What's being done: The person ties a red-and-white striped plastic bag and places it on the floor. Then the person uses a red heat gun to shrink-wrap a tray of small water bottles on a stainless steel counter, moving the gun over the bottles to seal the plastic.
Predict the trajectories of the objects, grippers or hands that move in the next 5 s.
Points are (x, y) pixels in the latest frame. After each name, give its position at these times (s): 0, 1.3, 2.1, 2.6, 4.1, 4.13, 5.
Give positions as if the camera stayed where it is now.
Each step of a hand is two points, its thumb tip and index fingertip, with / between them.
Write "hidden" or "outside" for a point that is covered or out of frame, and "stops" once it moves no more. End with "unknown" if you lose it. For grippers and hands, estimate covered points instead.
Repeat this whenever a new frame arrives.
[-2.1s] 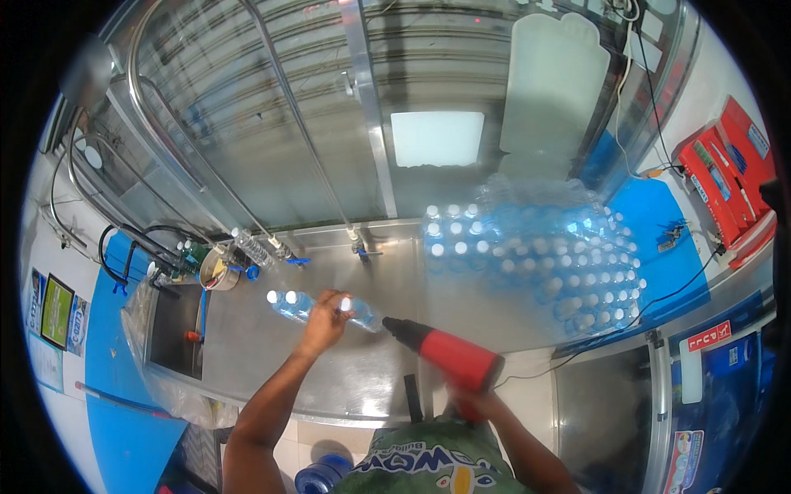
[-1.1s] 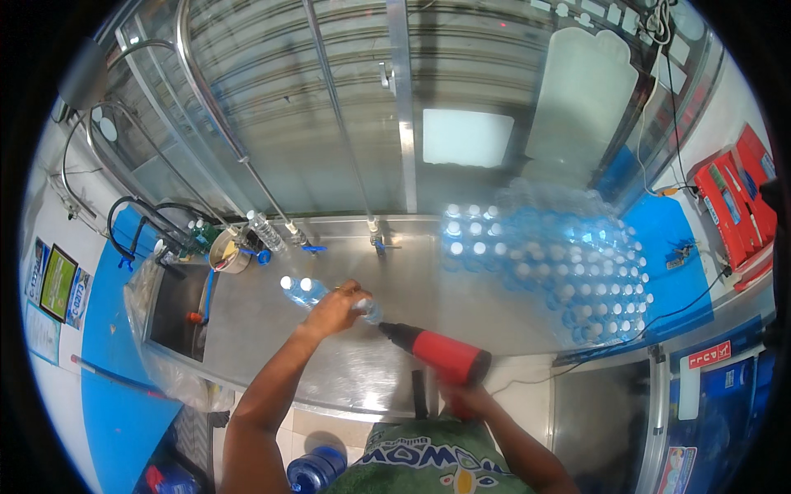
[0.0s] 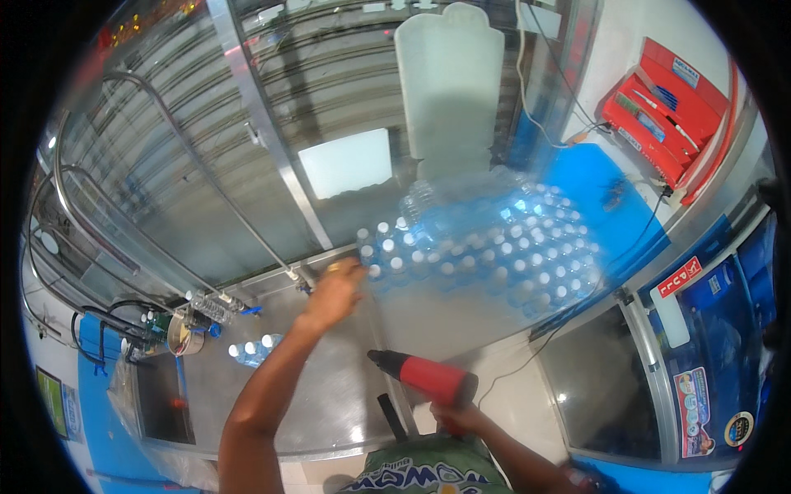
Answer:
red heat gun: (430, 378) (461, 381) (403, 389) (403, 396) (389, 390) (389, 389) (482, 389)
small water bottle with white cap: hidden (363, 217) (313, 356) (316, 360) (299, 351) (301, 350) (295, 343)
left hand: (360, 297)/(364, 271) (364, 214)/(359, 194) (321, 345)/(310, 333) (332, 342)/(318, 333) (306, 340)/(294, 326) (305, 340)/(294, 326) (456, 236)/(470, 231)
right hand: (431, 410)/(428, 403) (453, 412)/(450, 404) (400, 418)/(400, 407) (401, 427)/(398, 416) (390, 421)/(390, 413) (391, 420)/(390, 412) (475, 414)/(475, 408)

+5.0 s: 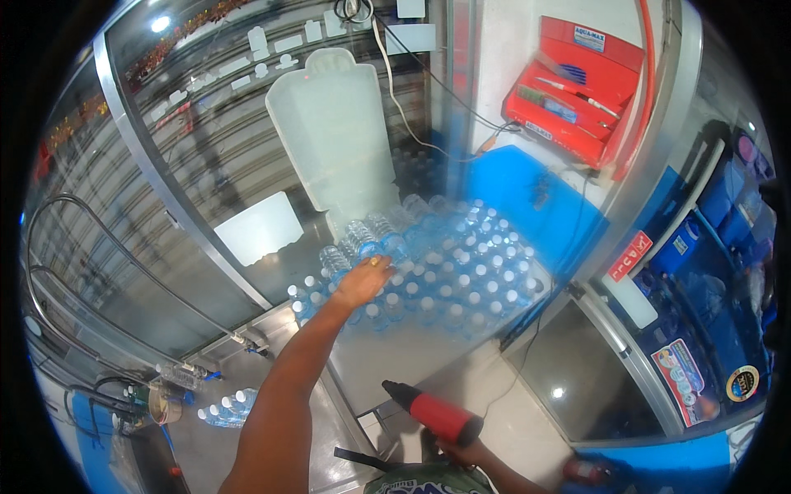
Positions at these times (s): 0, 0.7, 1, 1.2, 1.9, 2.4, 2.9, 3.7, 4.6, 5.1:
red heat gun: (439, 416) (407, 403) (382, 414) (379, 417) (371, 418) (369, 419) (372, 419) (419, 404) (436, 417) (443, 406)
small water bottle with white cap: (374, 251) (285, 368) (288, 404) (289, 403) (289, 403) (285, 401) (277, 393) (269, 395) stops
left hand: (378, 276)/(392, 267) (275, 360)/(268, 351) (287, 400)/(280, 390) (289, 402)/(282, 391) (293, 397)/(278, 391) (289, 401)/(281, 389) (278, 395)/(273, 382) (386, 488)/(389, 471) (345, 362)/(353, 342) (399, 268)/(414, 260)
right hand: (436, 442)/(437, 436) (409, 433)/(411, 431) (391, 443)/(392, 441) (388, 444)/(387, 440) (381, 447)/(378, 441) (379, 446)/(377, 441) (383, 447)/(382, 441) (424, 431)/(420, 427) (435, 447)/(433, 438) (442, 431)/(450, 436)

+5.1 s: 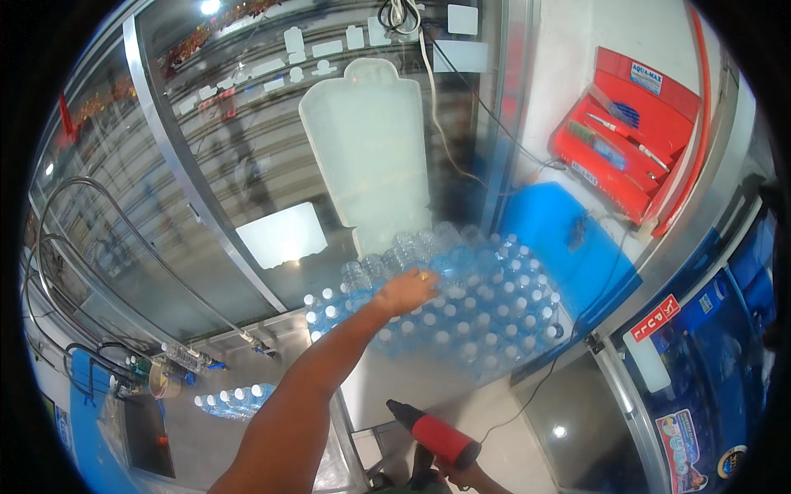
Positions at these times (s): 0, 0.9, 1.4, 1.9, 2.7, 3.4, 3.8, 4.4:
red heat gun: (439, 437) (431, 439) (364, 478) (355, 481) (345, 477) (376, 474) (432, 468) (441, 453)
small water bottle with white cap: (424, 262) (290, 369) (280, 455) (276, 455) (231, 434) (213, 425) stops
small water bottle with white cap: hidden hidden hidden hidden hidden hidden (359, 287) (314, 287)
left hand: (421, 294)/(437, 289) (276, 382)/(274, 367) (270, 460)/(274, 452) (279, 452)/(265, 444) (234, 434)/(226, 424) (248, 399)/(232, 381) (366, 324)/(381, 315) (316, 300)/(311, 286)
right hand: (433, 462)/(440, 467) (421, 470)/(418, 463) outside outside outside outside outside/(424, 487) (433, 481)/(432, 471)

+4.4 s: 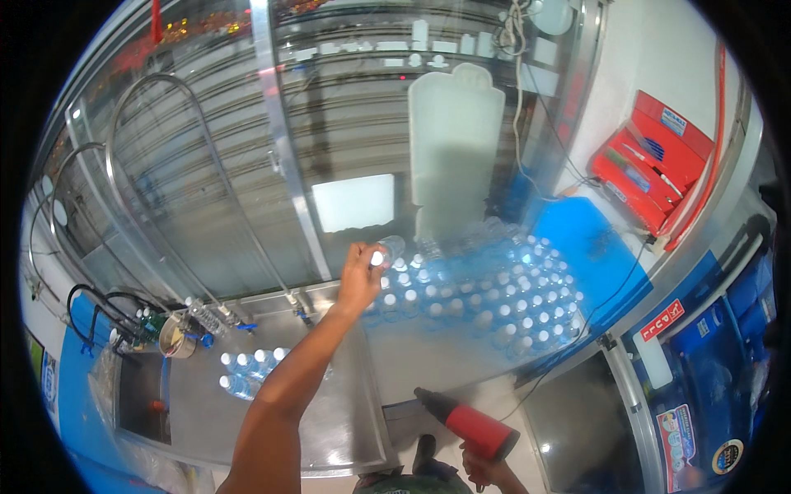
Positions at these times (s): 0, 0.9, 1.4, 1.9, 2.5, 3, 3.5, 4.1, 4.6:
red heat gun: (473, 427) (393, 455) (377, 456) (379, 453) (391, 452) (438, 444) (478, 428) (463, 427) (402, 451)
small water bottle with white cap: (388, 251) (296, 427) (293, 424) (295, 421) (260, 387) (252, 389) stops
small water bottle with white cap: hidden hidden hidden hidden hidden hidden (439, 262) (361, 298) (300, 423)
left hand: (382, 266)/(380, 251) (297, 428)/(294, 416) (299, 421)/(286, 408) (294, 420)/(292, 407) (258, 387)/(255, 373) (391, 332)/(399, 317) (439, 293)/(449, 289) (345, 309)/(343, 289) (298, 426)/(298, 413)
right hand: (465, 455)/(462, 447) (395, 484)/(390, 480) (378, 485)/(376, 480) (382, 482)/(380, 474) (392, 479)/(390, 474) (433, 470)/(429, 466) (468, 456)/(464, 448) (457, 459)/(452, 451) (403, 482)/(397, 475)

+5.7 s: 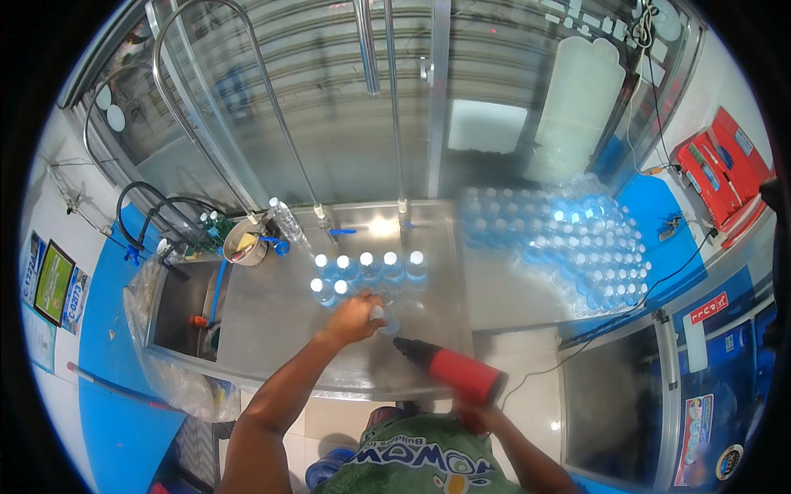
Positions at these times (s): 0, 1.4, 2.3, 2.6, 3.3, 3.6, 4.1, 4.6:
red heat gun: (461, 372) (539, 379) (546, 355) (506, 372) (475, 375) (470, 376) (469, 367) (493, 370)
small water bottle with white cap: (386, 320) (370, 292) stops
small water bottle with white cap: hidden (566, 206) (481, 256) (429, 320) (411, 314) (411, 318) (399, 297) hidden
left hand: (385, 325)/(381, 308) (548, 231)/(561, 231) (455, 266)/(460, 247) (412, 323)/(416, 307) (415, 313)/(399, 296) (405, 324)/(410, 311) (395, 300)/(393, 285) (499, 259)/(506, 239)
right hand: (456, 403)/(452, 395) (525, 402)/(524, 404) (533, 385)/(528, 376) (501, 405)/(494, 398) (465, 404)/(463, 398) (461, 406)/(458, 400) (463, 399)/(460, 390) (490, 400)/(487, 390)

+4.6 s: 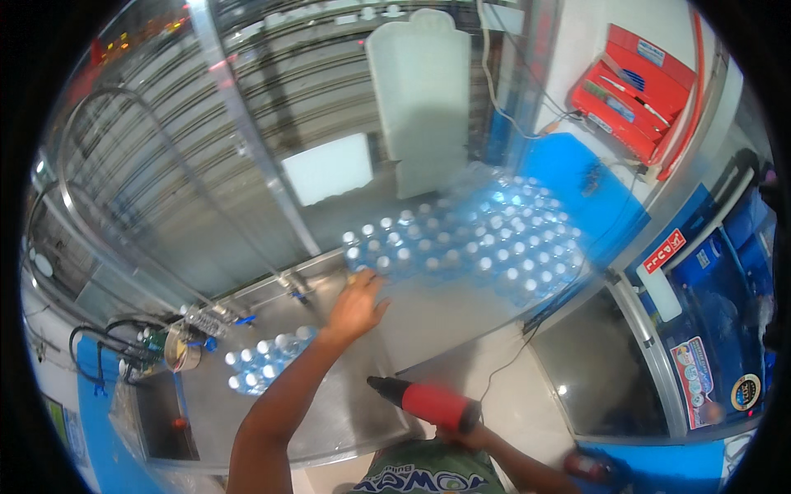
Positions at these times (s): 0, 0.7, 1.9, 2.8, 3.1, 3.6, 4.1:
red heat gun: (431, 404) (493, 378) (422, 418) (420, 406) (423, 399) (487, 385) (504, 370)
small water bottle with white cap: hidden (483, 182) (333, 385) (329, 364) (327, 355) hidden hidden
small water bottle with white cap: hidden hidden hidden hidden hidden (497, 189) (494, 173)
left hand: (387, 302)/(387, 280) (462, 202)/(473, 191) (337, 387)/(323, 375) (328, 369)/(320, 352) (334, 358)/(323, 336) (485, 219)/(502, 208) (477, 179)/(485, 169)
right hand: (436, 435)/(434, 424) (488, 407)/(486, 404) (423, 450)/(419, 442) (422, 437)/(419, 431) (428, 428)/(429, 424) (484, 412)/(482, 408) (501, 402)/(497, 394)

